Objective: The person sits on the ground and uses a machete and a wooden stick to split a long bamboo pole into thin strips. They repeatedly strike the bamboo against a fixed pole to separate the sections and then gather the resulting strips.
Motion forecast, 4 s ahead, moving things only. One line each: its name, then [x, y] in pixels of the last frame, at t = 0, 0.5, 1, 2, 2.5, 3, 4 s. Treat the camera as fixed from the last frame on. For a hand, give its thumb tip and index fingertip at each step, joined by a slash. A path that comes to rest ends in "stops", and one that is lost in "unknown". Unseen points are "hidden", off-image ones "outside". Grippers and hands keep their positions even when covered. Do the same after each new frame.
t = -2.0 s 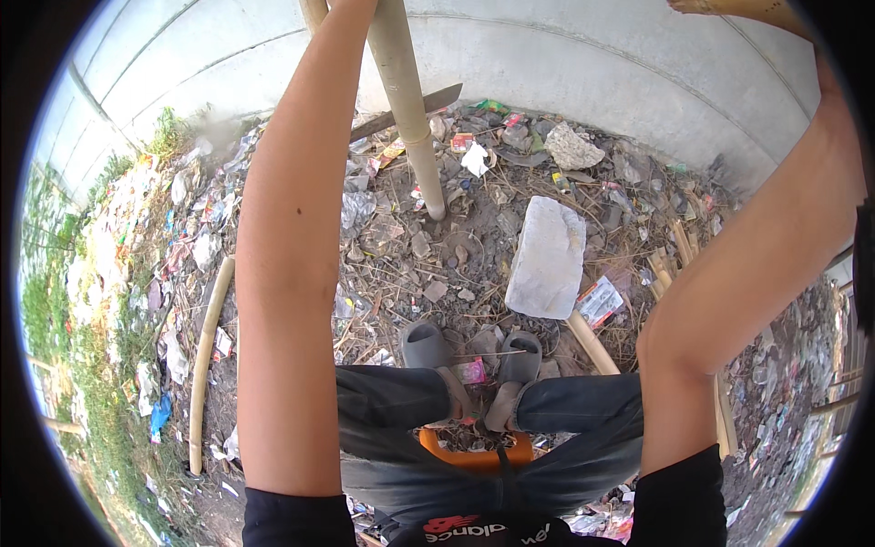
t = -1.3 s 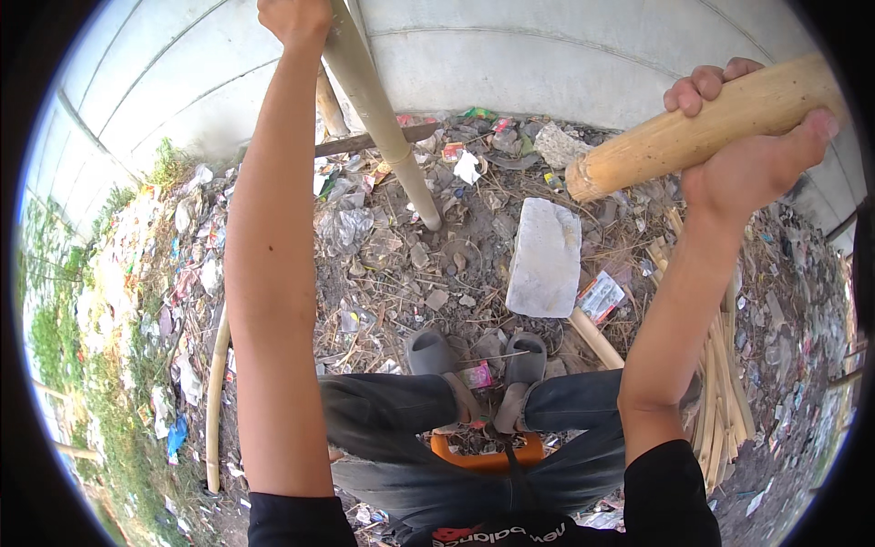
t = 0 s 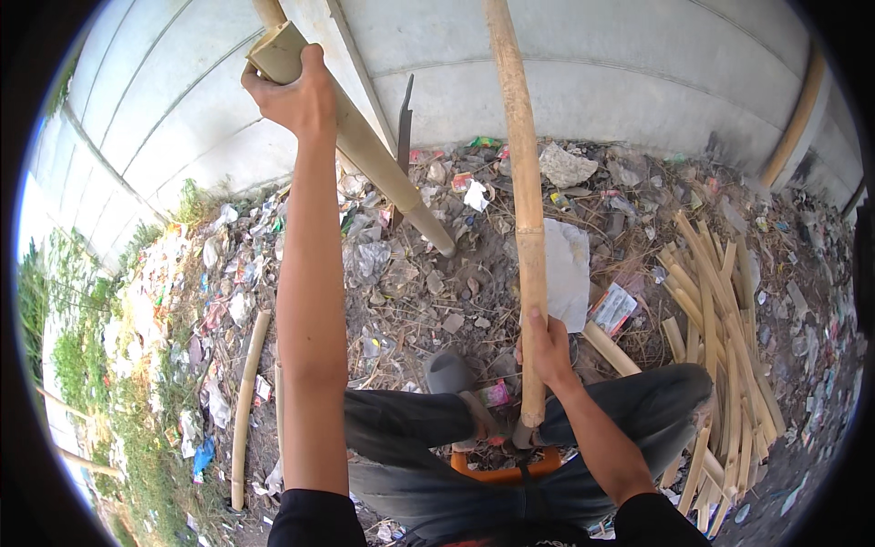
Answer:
tan wooden striking stick: [528, 198] [538, 133] [623, 131] [578, 177] [528, 231] [635, 236] [635, 236]
dark steel machete: [405, 137] [410, 148] [410, 163] [432, 184] hidden hidden hidden
greenish bamboo pole, split lengthwise: [366, 148] [381, 147] [384, 142] [367, 149] [349, 157] [349, 162] [394, 152]
left hand: [309, 45]/[272, 56] [350, 21]/[305, 30] [355, 18]/[320, 11] [285, 49]/[289, 43] [258, 83]/[260, 66] [269, 71]/[269, 67] [323, 51]/[321, 43]
right hand: [535, 307]/[522, 329] [538, 245]/[533, 266] [619, 210]/[573, 243] [526, 281]/[507, 286] [522, 296]/[519, 321] [466, 196]/[503, 152] [302, 51]/[347, 27]

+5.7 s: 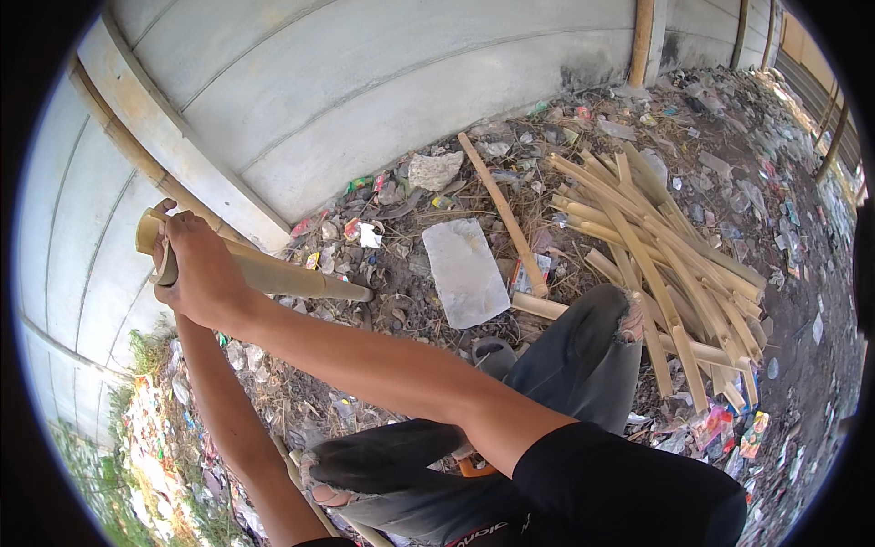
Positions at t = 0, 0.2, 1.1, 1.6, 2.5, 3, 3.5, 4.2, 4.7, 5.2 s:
greenish bamboo pole, split lengthwise: [271, 276] [195, 349] [248, 396] [234, 393] [197, 384] [319, 373] [368, 392] [540, 204] [516, 172] [351, 332]
split bamboo half: [185, 263] [312, 386] [575, 229] [678, 200] [674, 236] hidden hidden hidden hidden hidden
left hand: [143, 226]/[148, 226] [71, 342]/[73, 333] [159, 473]/[155, 459] unknown
right hand: [164, 281]/[173, 226] [201, 432]/[205, 388] [765, 235]/[759, 205] [809, 291]/[817, 249] [765, 285]/[762, 281] [459, 326]/[443, 332] [401, 399]/[400, 392] [648, 249]/[645, 217] [635, 237]/[632, 203] [320, 327]/[333, 309]

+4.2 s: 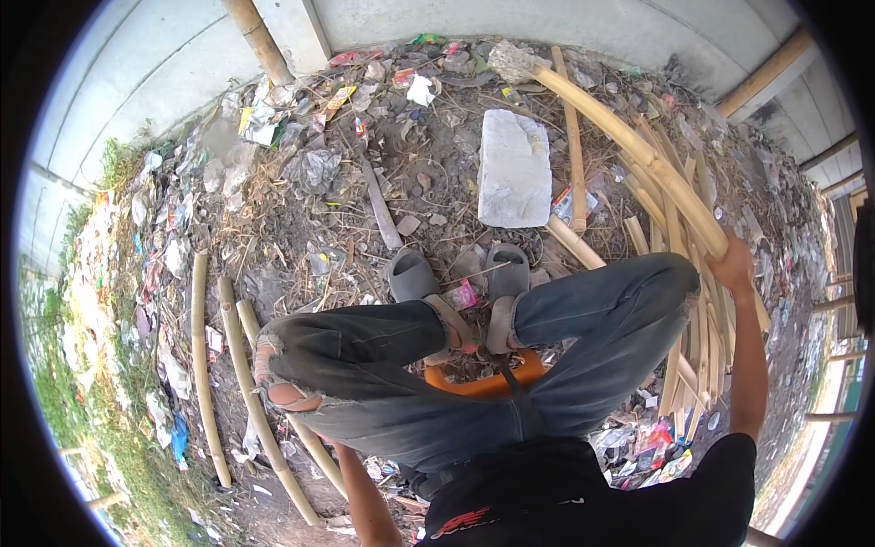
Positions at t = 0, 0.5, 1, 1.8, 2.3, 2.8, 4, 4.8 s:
dark steel machete: [377, 202] [377, 202] [377, 202] [377, 202] [374, 209] [388, 191] [742, 58] outside
greenish bamboo pole, split lengthwise: [643, 153] [647, 113] [463, 151] [160, 277] hidden hidden hidden hidden
left hand: [330, 400]/[314, 400] [205, 301]/[198, 287] [499, 396]/[407, 300] unknown
right hand: [712, 255]/[723, 228] [716, 238]/[727, 210] [436, 120]/[444, 113] [249, 299]/[262, 315] [381, 243]/[392, 235] [395, 221]/[400, 214] [728, 46]/[717, 52] unknown

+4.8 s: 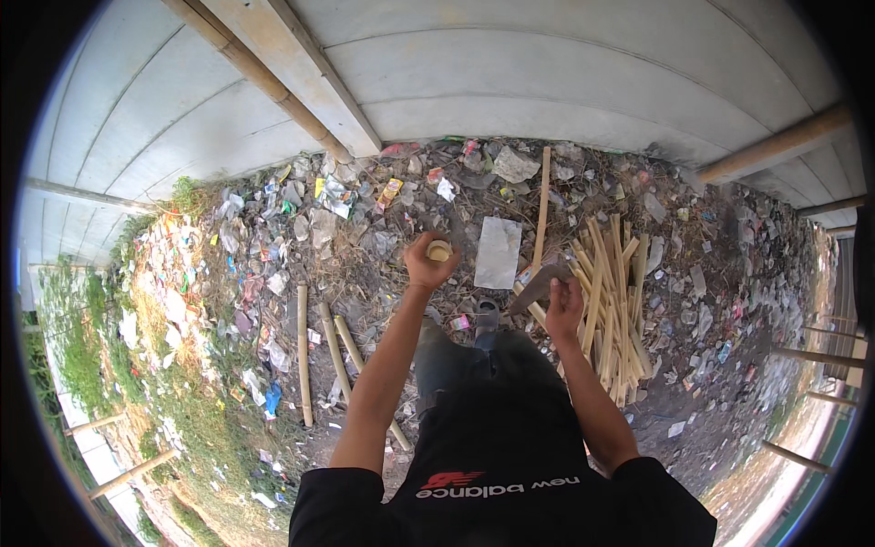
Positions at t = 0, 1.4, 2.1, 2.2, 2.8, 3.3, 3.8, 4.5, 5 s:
dark steel machete: [539, 286] [456, 257] [444, 267] [443, 268] stops
right hand: [554, 283]/[555, 285] [463, 203]/[473, 205] [450, 200]/[459, 201] [449, 198]/[458, 199] [442, 203]/[447, 204] [436, 204]/[443, 206] [419, 209]/[425, 209] stops

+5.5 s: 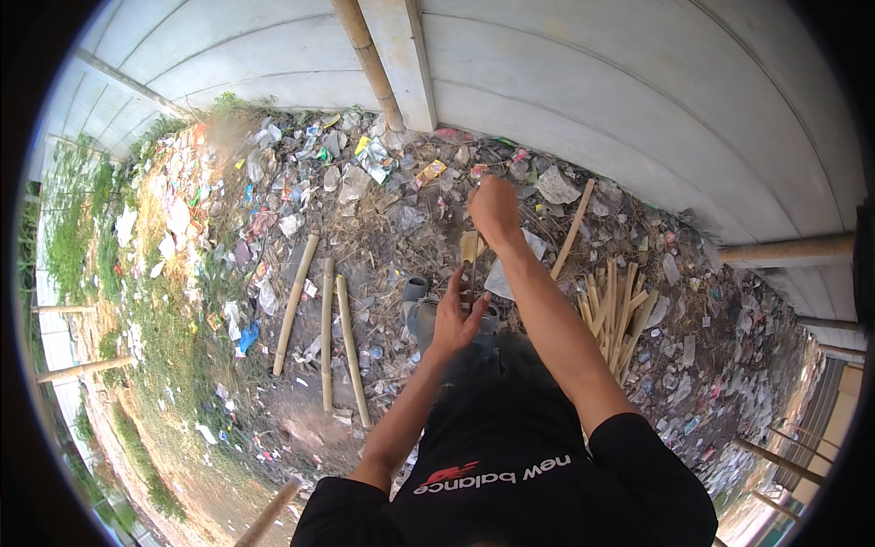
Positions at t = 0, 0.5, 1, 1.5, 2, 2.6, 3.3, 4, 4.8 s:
dark steel machete: [474, 260] [471, 246] [471, 246] [477, 246] [476, 247] [488, 231] [481, 240] [481, 241] [470, 244]
left hand: [482, 295]/[461, 266] [473, 277]/[462, 252] [470, 276]/[464, 256] [470, 278]/[466, 255] [468, 277]/[465, 254] [488, 279]/[481, 257] [488, 286]/[476, 258] [476, 280]/[471, 259] [471, 283]/[463, 262]
right hand: [473, 190]/[480, 193] [480, 232]/[480, 222] [474, 235]/[480, 239] [479, 237]/[482, 238] [478, 240]/[483, 238] [482, 265]/[479, 225] [472, 268]/[478, 228] [490, 245]/[501, 220] [472, 243]/[477, 242]

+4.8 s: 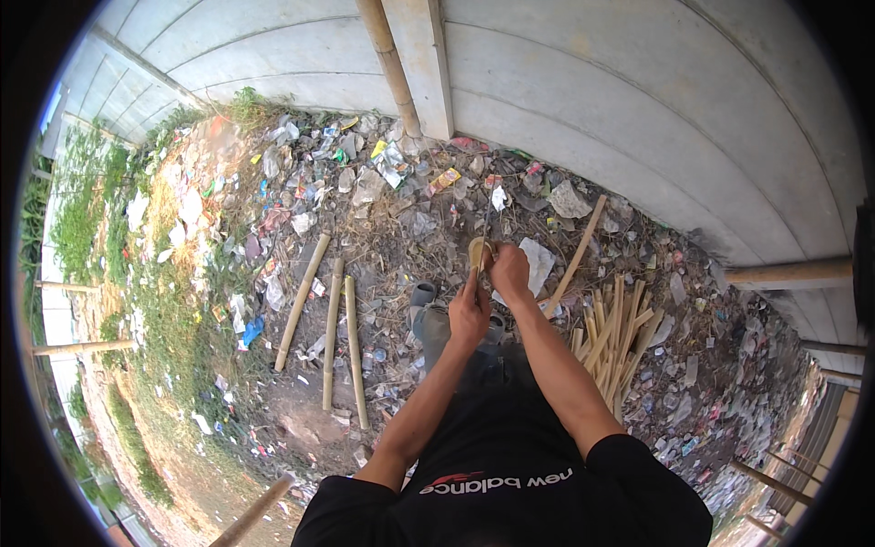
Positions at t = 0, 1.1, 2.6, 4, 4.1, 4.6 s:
tan wooden striking stick: [578, 254] [575, 262] [563, 71] [605, 100] [681, 119] [528, 169]
dark steel machete: [483, 250] [377, 155] [465, 226] [464, 234] [466, 235] [480, 228]
greenish bamboo pole, split lengthwise: [477, 256] [432, 228] [471, 233] [473, 241] stops
left hand: [481, 288]/[475, 267] [372, 222]/[363, 212] [470, 252]/[466, 242] [459, 259]/[453, 260] stops
right hand: [485, 249]/[490, 248] [542, 314]/[548, 313] [614, 266]/[613, 261] [609, 319]/[595, 315] [613, 324]/[591, 313] [581, 318]/[576, 330]

